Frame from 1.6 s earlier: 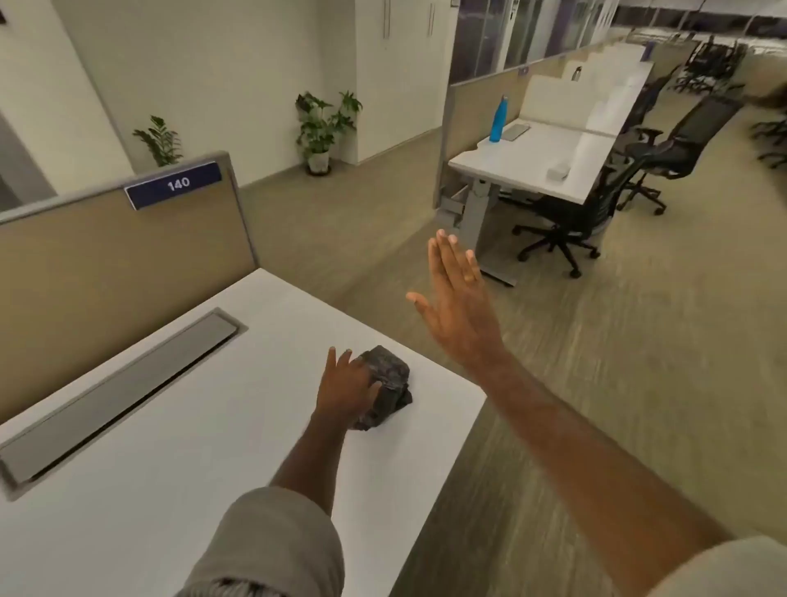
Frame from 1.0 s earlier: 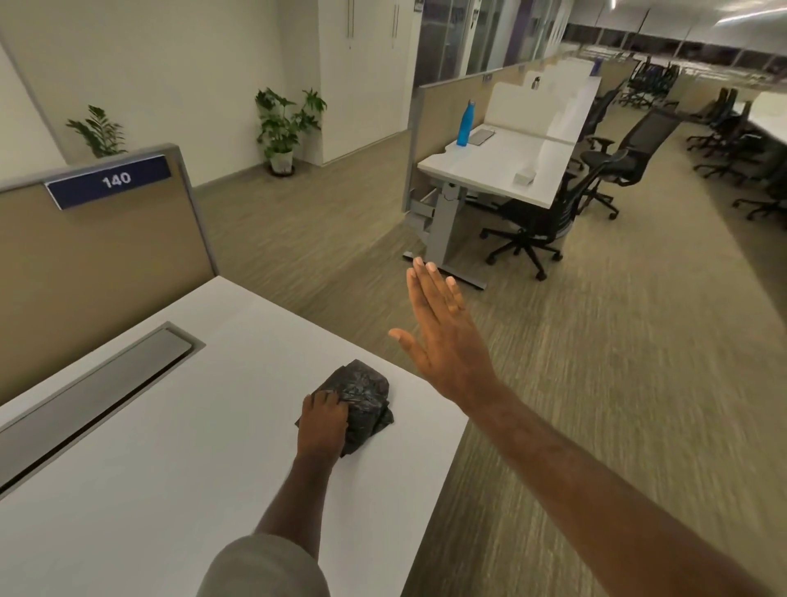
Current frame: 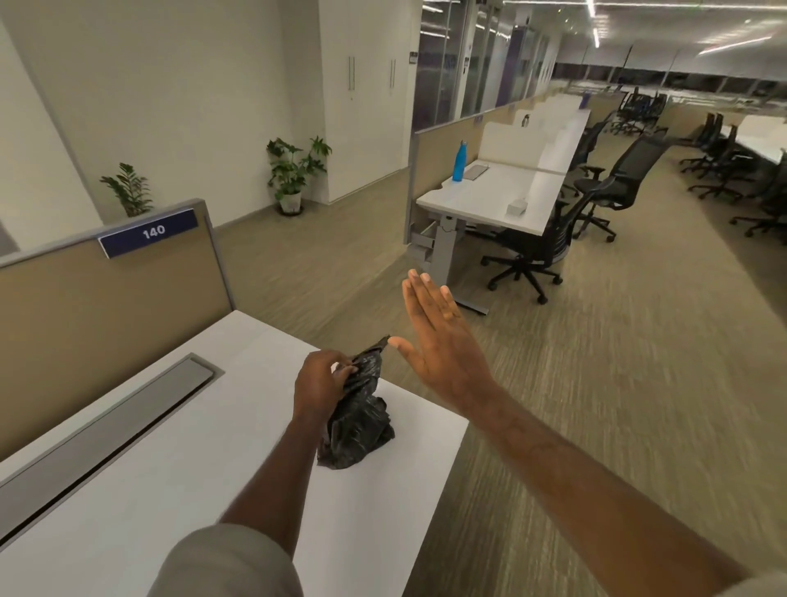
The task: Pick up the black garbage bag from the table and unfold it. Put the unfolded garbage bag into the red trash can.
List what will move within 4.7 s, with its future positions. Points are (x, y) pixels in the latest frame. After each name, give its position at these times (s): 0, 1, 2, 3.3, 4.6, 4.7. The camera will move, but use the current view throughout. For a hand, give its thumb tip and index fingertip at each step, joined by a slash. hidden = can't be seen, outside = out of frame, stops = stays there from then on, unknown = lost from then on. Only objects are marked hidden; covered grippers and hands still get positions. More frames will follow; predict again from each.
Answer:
black garbage bag: (358, 416) (604, 342) outside outside outside outside
left hand: (352, 368)/(352, 368) (594, 266)/(610, 275) outside outside outside outside
right hand: (393, 335)/(413, 282) (641, 338)/(674, 277) outside outside outside outside

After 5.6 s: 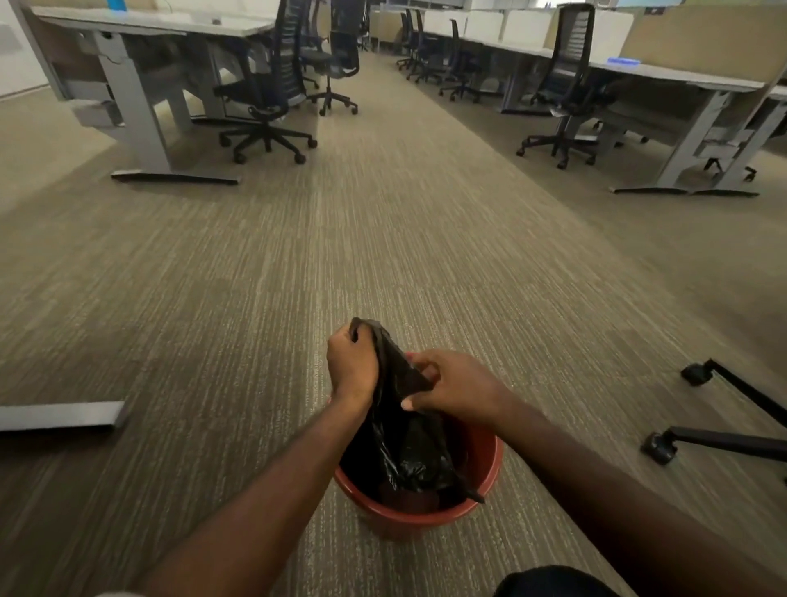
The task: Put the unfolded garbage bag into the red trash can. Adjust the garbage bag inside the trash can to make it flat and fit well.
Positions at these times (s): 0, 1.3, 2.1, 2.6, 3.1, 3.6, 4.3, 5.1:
black garbage bag: (403, 425) (405, 404) (410, 415) (422, 417) (411, 449) (414, 438) (413, 444) (400, 510)
left hand: (362, 325)/(378, 337) (320, 394)/(319, 418) (321, 434)/(319, 419) (400, 423)/(411, 418) (369, 549)/(381, 551) (336, 498)/(343, 474) (332, 411)/(329, 393) (402, 475)/(411, 480)
right hand: (403, 406)/(402, 374) (475, 385)/(472, 385) (512, 439)/(489, 428) (506, 439)/(492, 440) (492, 447)/(485, 433) (490, 462)/(484, 461) (481, 416)/(479, 393) (397, 542)/(390, 533)

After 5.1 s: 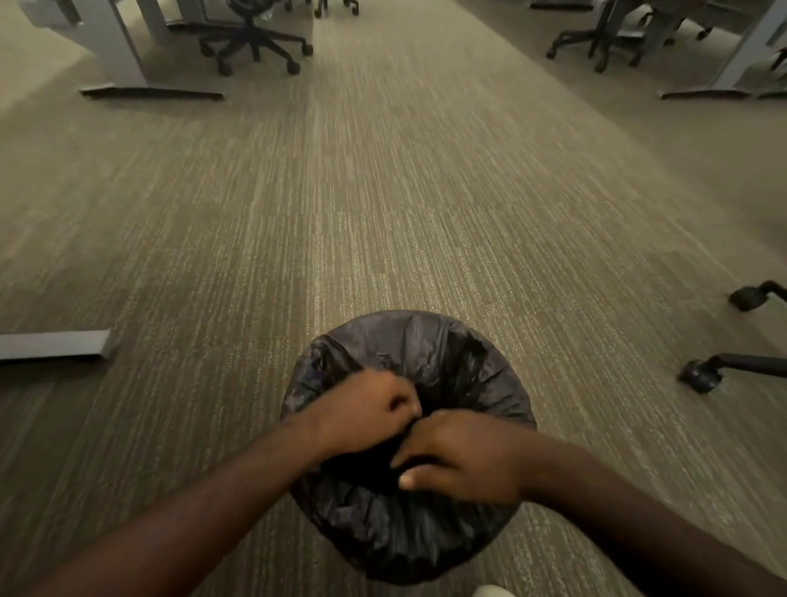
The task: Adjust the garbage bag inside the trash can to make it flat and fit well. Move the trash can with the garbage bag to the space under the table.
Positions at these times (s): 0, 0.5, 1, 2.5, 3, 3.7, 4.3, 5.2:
black garbage bag: (408, 441) (413, 443) (404, 456) (400, 447) (405, 386) (405, 369) (289, 294) (93, 338)
red trash can: (408, 449) (408, 449) (408, 449) (399, 455) (405, 396) (405, 380) (288, 326) (104, 364)
left hand: (411, 402)/(422, 408) (399, 372)/(405, 348) (368, 474)/(356, 460) (330, 348)/(321, 365) (310, 349)/(304, 362) (309, 345)/(314, 357) (175, 299)/(176, 304) outside
right hand: (404, 477)/(397, 465) (410, 530)/(415, 511) (417, 431)/(417, 422) (509, 462)/(513, 438) (496, 349)/(491, 339) (498, 375)/(499, 362) (380, 269)/(380, 265) (183, 291)/(185, 286)

